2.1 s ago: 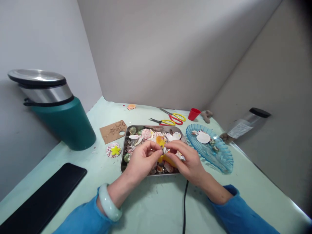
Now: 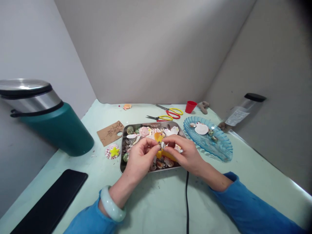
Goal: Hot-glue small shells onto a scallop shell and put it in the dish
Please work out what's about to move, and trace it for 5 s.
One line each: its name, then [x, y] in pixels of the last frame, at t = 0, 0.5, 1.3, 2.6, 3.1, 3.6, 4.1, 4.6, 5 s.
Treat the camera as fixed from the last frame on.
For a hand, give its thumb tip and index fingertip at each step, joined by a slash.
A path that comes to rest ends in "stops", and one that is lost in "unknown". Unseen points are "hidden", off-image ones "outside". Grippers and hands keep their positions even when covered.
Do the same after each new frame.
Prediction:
left hand: [162, 146]/[157, 147] [165, 148]/[160, 140] [164, 147]/[159, 141] [164, 150]/[161, 142] [166, 152]/[163, 144] [165, 154]/[164, 146] [167, 153]/[164, 143] [167, 152]/[161, 144] [164, 148]/[161, 145]

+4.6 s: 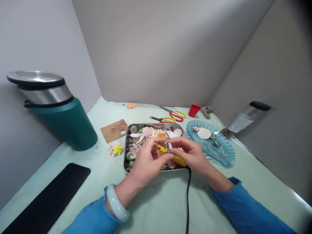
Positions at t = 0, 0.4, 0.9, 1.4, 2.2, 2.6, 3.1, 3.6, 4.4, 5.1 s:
yellow hot glue gun: [175, 159] [175, 159] [175, 159] [175, 159] [173, 156] [174, 145] [176, 142] [179, 144] [178, 145] [178, 146]
small grey-white shell piece: [168, 146] [168, 147] [167, 147] [167, 146] [161, 141] [147, 132] [149, 133] stops
left hand: [171, 153]/[165, 145] [169, 148]/[165, 145] [170, 148]/[165, 144] [167, 148]/[163, 147] [162, 142]/[161, 139] [150, 134]/[148, 131] [152, 134]/[151, 133] stops
right hand: [170, 149]/[167, 144] [171, 149]/[166, 144] [170, 149]/[165, 144] [171, 149]/[166, 143] [170, 150]/[165, 138] [172, 149]/[169, 143] [173, 155]/[174, 157] [174, 156]/[169, 153] [172, 158]/[167, 151] [172, 159]/[164, 151]

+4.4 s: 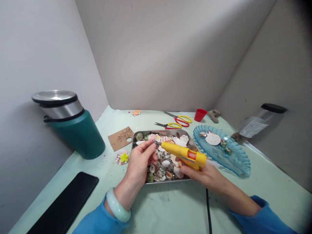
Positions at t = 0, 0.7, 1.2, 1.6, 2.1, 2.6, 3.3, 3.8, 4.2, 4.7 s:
right hand: [179, 167]/[174, 161] [179, 169]/[171, 160] [179, 169]/[172, 160] [179, 169]/[172, 161] [178, 169]/[171, 157] [178, 169]/[172, 159] [180, 169]/[175, 164] [180, 170]/[175, 164] [179, 169]/[175, 164] [178, 169]/[179, 168]

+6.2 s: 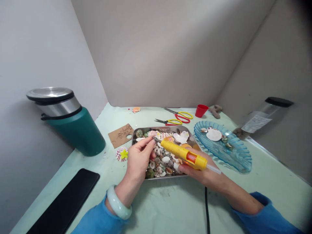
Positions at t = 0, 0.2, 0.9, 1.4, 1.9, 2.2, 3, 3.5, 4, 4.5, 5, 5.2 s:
yellow hot glue gun: [185, 154] [185, 154] [184, 155] [186, 155] [187, 156] [186, 156] [186, 157] [186, 156] [185, 157] [186, 156] [186, 156] [193, 143]
right hand: [178, 166]/[179, 161] [178, 165]/[179, 161] [178, 167]/[179, 162] [178, 167]/[178, 160] [178, 167]/[182, 165] [178, 168]/[181, 164] [178, 168]/[180, 163] [178, 167]/[182, 164] [179, 168]/[182, 164] [178, 167]/[180, 162] [179, 167]/[179, 161] [187, 154]/[186, 151]

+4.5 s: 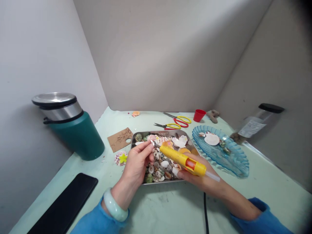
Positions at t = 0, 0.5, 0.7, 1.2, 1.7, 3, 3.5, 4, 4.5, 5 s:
yellow hot glue gun: [184, 161] [184, 161] [191, 147] [176, 162] [173, 165] stops
small grey-white shell piece: [153, 143] [152, 143] [151, 142] [156, 146] [164, 151] [167, 154] [168, 153] [169, 153] [167, 154] [168, 156]
left hand: [156, 144]/[156, 142] [156, 143]/[156, 141] [154, 143]/[154, 140] [159, 146]/[159, 146] [165, 152]/[160, 152] [166, 154]/[163, 157] [168, 153]/[165, 157] [169, 153]/[165, 152] [167, 153]/[166, 152] [169, 153]/[168, 152]
right hand: [177, 172]/[178, 167] [178, 171]/[177, 165] [185, 158]/[184, 155] [179, 168]/[177, 156] [170, 155]/[164, 150] [170, 158]/[168, 154] [172, 157]/[169, 152] [172, 155]/[169, 150] [171, 157]/[167, 149] [173, 154]/[169, 153]

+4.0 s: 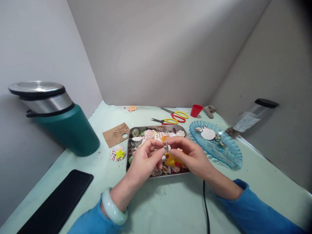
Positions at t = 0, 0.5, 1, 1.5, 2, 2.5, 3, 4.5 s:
right hand: [171, 149]/[167, 145] [169, 152]/[165, 144] [171, 149]/[167, 148] [172, 148]/[169, 148] [171, 149]/[169, 149] [172, 150]/[169, 151] [170, 150]/[171, 152] [171, 150]/[166, 151]

